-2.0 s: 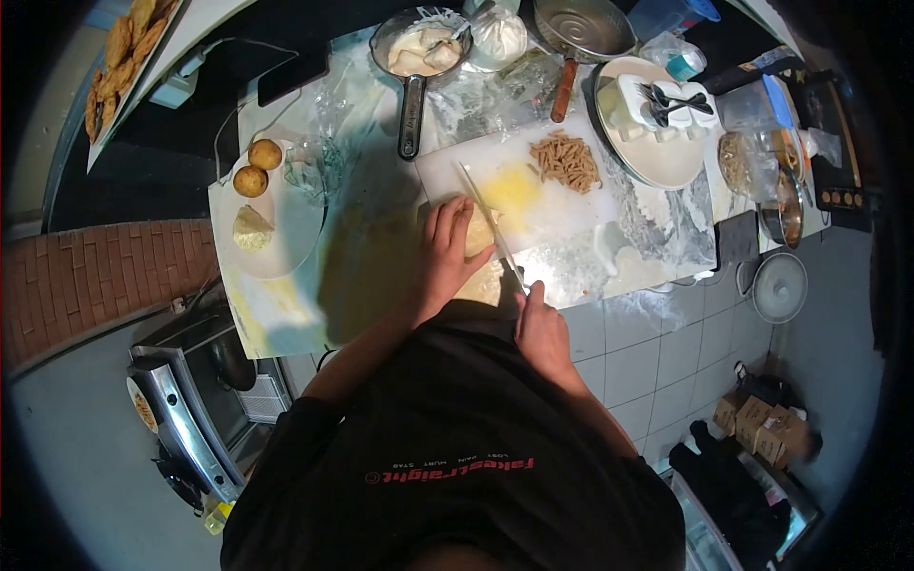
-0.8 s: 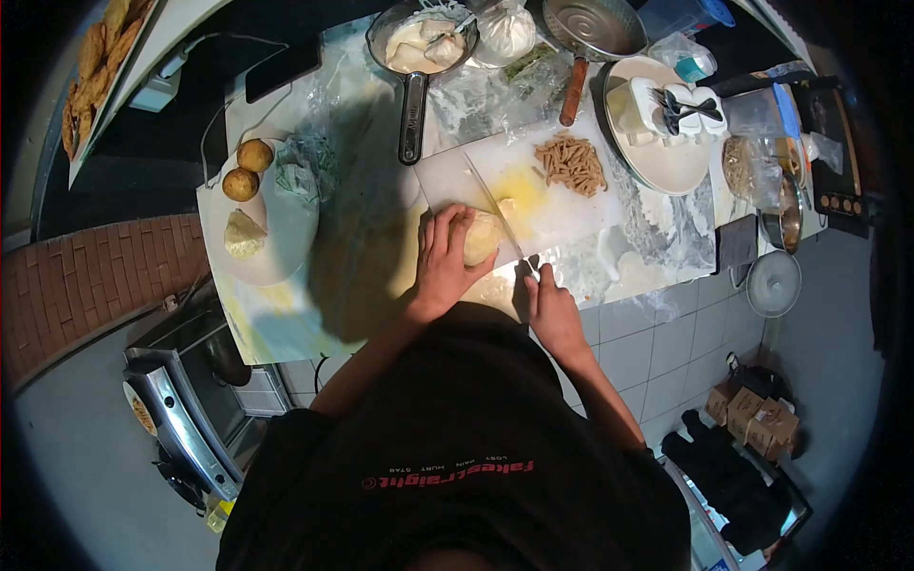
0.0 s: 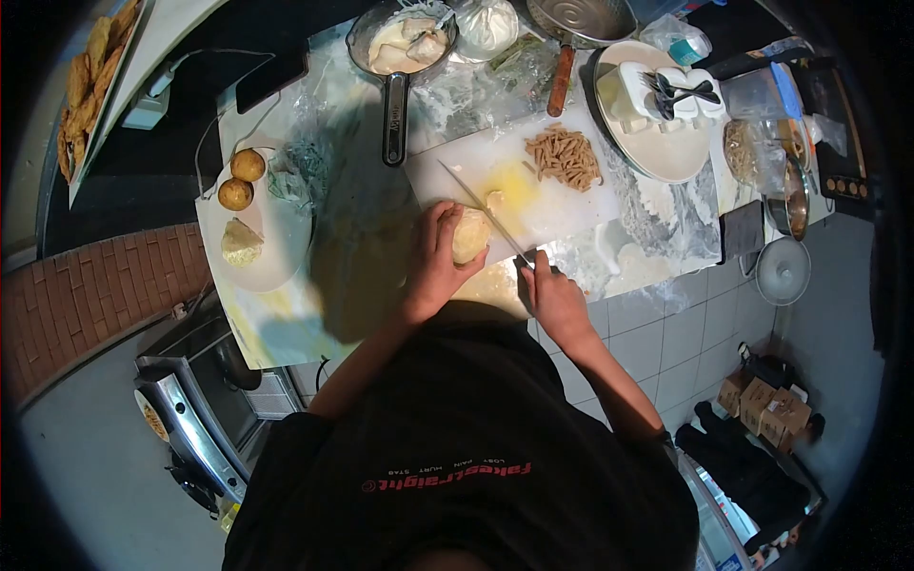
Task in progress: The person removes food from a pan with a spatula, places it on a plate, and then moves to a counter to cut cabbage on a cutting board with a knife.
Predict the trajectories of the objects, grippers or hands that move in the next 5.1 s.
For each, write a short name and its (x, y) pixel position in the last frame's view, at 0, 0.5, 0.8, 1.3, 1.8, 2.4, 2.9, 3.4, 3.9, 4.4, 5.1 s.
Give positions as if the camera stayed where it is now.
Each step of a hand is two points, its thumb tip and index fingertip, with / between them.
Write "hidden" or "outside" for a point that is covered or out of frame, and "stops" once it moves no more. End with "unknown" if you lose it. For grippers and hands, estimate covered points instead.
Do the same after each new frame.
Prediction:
large kitchen knife: (493, 218) (556, 222) (571, 226) (519, 215) (484, 192) (480, 212) (476, 189) (465, 184) (473, 189) stops
small cabbage core piece: (494, 198) (494, 198) (501, 201) (513, 207) (435, 238) (480, 249) hidden hidden hidden hidden (283, 264)
left hand: (481, 249)/(462, 208) (497, 233)/(485, 191) (509, 198)/(507, 182) (500, 212)/(504, 217) (424, 253)/(428, 247) (475, 260)/(473, 250) (483, 251)/(465, 211) (501, 252)/(480, 216) (547, 300)/(533, 282) (416, 343)/(412, 332) (319, 358)/(322, 350)
right hand: (525, 271)/(540, 264) (573, 283)/(578, 279) (577, 293)/(578, 288) (543, 271)/(556, 264) (523, 227)/(536, 215) (478, 262)/(473, 247) (517, 226)/(507, 215) (509, 231)/(501, 214) (548, 278)/(541, 284) (399, 270)/(392, 265) (328, 277)/(327, 271)

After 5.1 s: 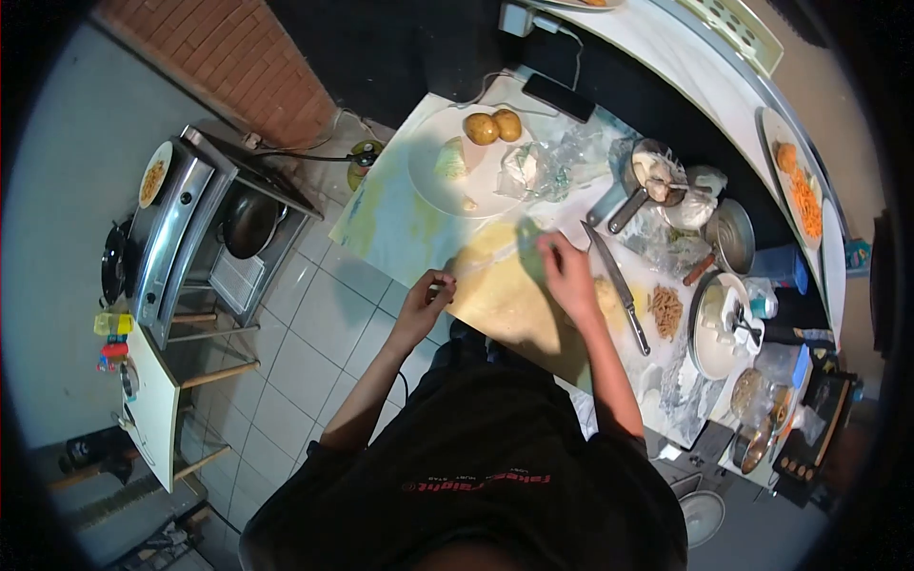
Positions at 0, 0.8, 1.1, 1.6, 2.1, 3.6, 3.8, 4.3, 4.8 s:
large kitchen knife: (618, 284) (622, 288) (631, 309) (627, 302) (638, 302) (630, 238) (635, 240) (643, 242) (668, 251)
pale cabbage wedge: (607, 301) (606, 304) (612, 295) (611, 277) (618, 277) (614, 276) (617, 281) (622, 287) (627, 271)
left hand: (453, 286)/(453, 283) (600, 324)/(619, 291) (605, 318)/(621, 281) (608, 300)/(608, 258) (620, 292)/(617, 258) (598, 295)/(611, 282) (597, 300)/(610, 294) (598, 317)/(609, 306) (604, 327)/(611, 317)
right hand: (544, 246)/(543, 243) (633, 335)/(645, 326) (627, 365)/(631, 362) (627, 353)/(624, 358) (641, 343)/(634, 351) (616, 281)/(620, 283) (618, 280)/(622, 287) (610, 284)/(624, 279) (639, 269)/(651, 268)

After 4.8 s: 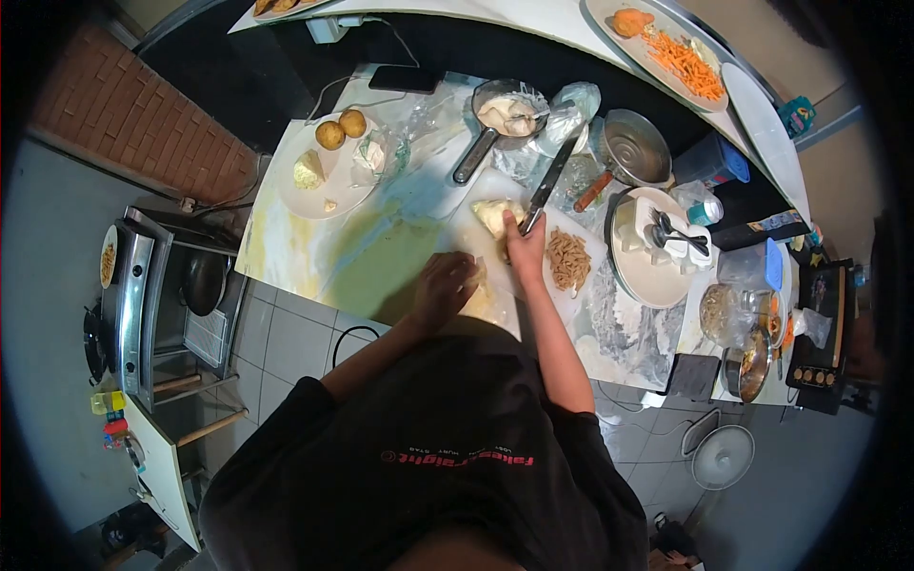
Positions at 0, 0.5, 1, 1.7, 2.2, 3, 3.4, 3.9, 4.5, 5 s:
large kitchen knife: (548, 183) (546, 182) (529, 214) (574, 209) (563, 202) (579, 198) (578, 196) (567, 198) (502, 197) (492, 174)
pale cabbage wedge: (493, 217) (497, 221) (500, 220) (500, 220) (500, 220) (500, 220) (500, 220) (500, 220) (500, 220) (508, 197)
loose cabbage leaves: (470, 271) (437, 240) (494, 254) (536, 256) (522, 250) (528, 258) (517, 248) (526, 244) (454, 253) (466, 242)
left hand: (475, 280)/(475, 268) (457, 256)/(430, 224) (503, 274)/(495, 232) (530, 274)/(526, 247) (515, 267)/(513, 249) (514, 261)/(524, 245) (512, 257)/(512, 245) (516, 258)/(517, 243) (448, 263)/(447, 254) (461, 247)/(456, 243)
right hand: (509, 210)/(529, 206) (505, 219)/(530, 220) (511, 266)/(509, 272) (539, 265)/(540, 272) (528, 263)/(525, 261) (545, 261)/(534, 257) (533, 260)/(532, 255) (522, 253)/(530, 256) (506, 246)/(519, 244) (507, 220)/(518, 215)

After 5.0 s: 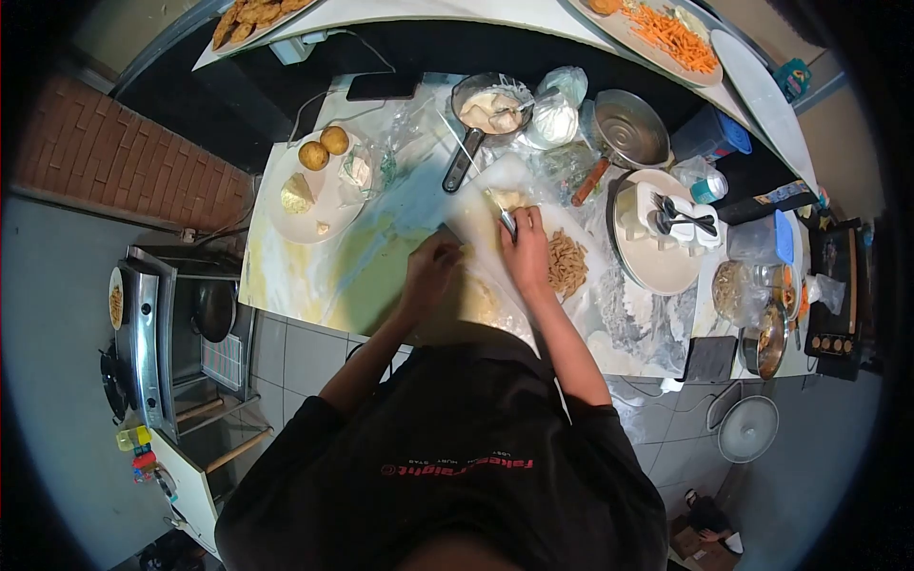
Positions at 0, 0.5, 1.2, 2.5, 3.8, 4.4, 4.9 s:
large kitchen knife: (481, 177) (504, 181) (502, 178) (628, 281) hidden (620, 240) (620, 240)
pale cabbage wedge: (501, 198) (507, 200) (506, 196) (459, 205) stops
loose cabbage leaves: (463, 251) hidden hidden (407, 265) hidden hidden hidden
white plastic cutting board: (518, 250) (519, 252) (529, 244) (502, 240) stops
left hand: (458, 257)/(452, 253) (455, 240)/(454, 231) (453, 258)/(465, 232) (407, 249)/(410, 250) (443, 226)/(422, 223) stops
right hand: (502, 224)/(513, 217) (504, 218)/(523, 204) (506, 217)/(524, 208) (604, 304)/(614, 295) (586, 222)/(580, 215) (564, 247)/(560, 233) (585, 262)/(579, 246)

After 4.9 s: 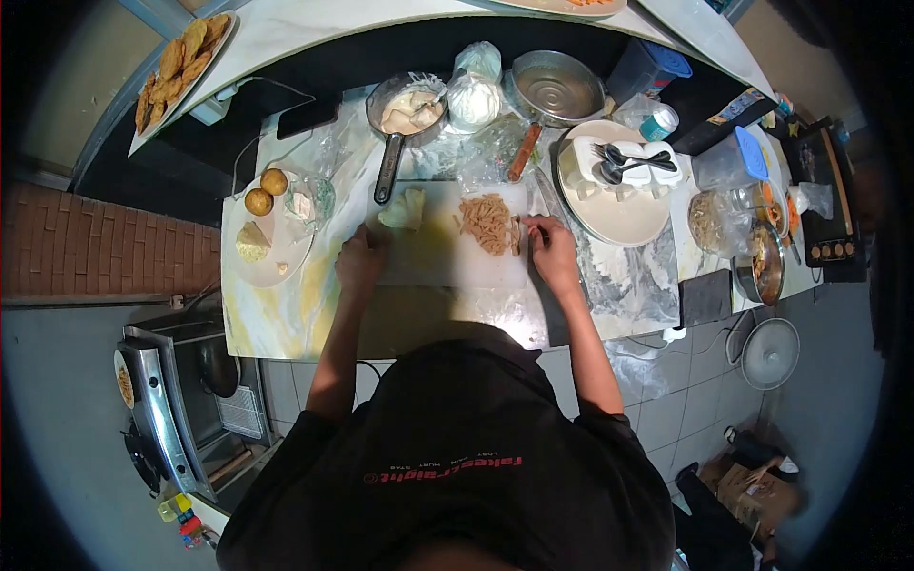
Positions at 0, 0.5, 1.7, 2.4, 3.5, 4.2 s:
right hand: (537, 235)/(528, 220) (520, 252)/(516, 218) (519, 244)/(517, 230) (520, 229)/(521, 225) (511, 244)/(514, 228) (523, 202)/(522, 194)

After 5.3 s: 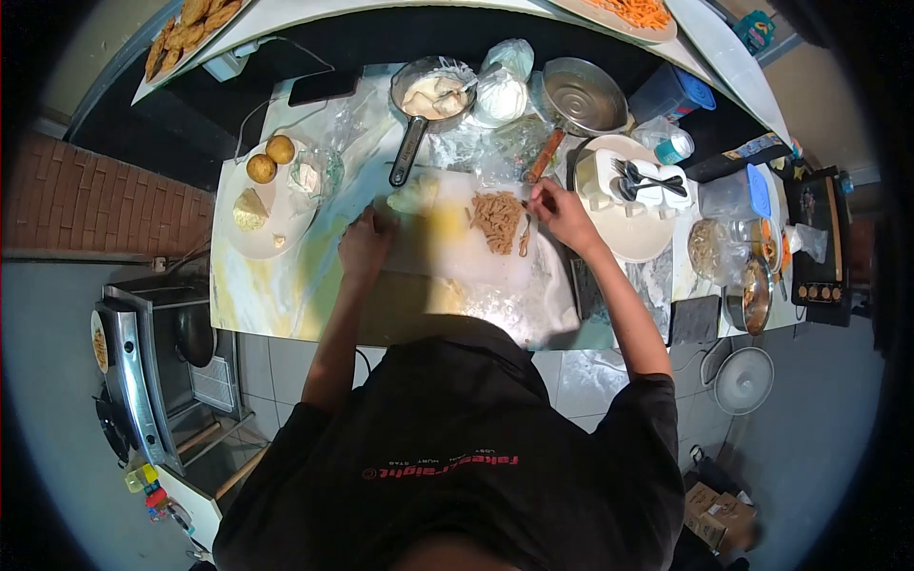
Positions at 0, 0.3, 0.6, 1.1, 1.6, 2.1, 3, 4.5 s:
white plastic cutting board: (460, 226) (460, 226) (460, 226) (460, 226) (456, 226) (454, 226) (432, 229) (432, 231)
left hand: (397, 222)/(376, 219) (396, 222)/(377, 220) (395, 221)/(374, 219) (394, 224)/(369, 216) (382, 236)/(362, 235) (381, 242)/(364, 237) (361, 254)/(343, 251) (357, 251)/(339, 245)
right hand: (538, 207)/(535, 202) (540, 238)/(536, 230) (529, 248)/(525, 232) (539, 219)/(536, 212) (538, 254)/(543, 247) (526, 251)/(537, 251) (536, 252)/(535, 221) (524, 246)/(528, 226)

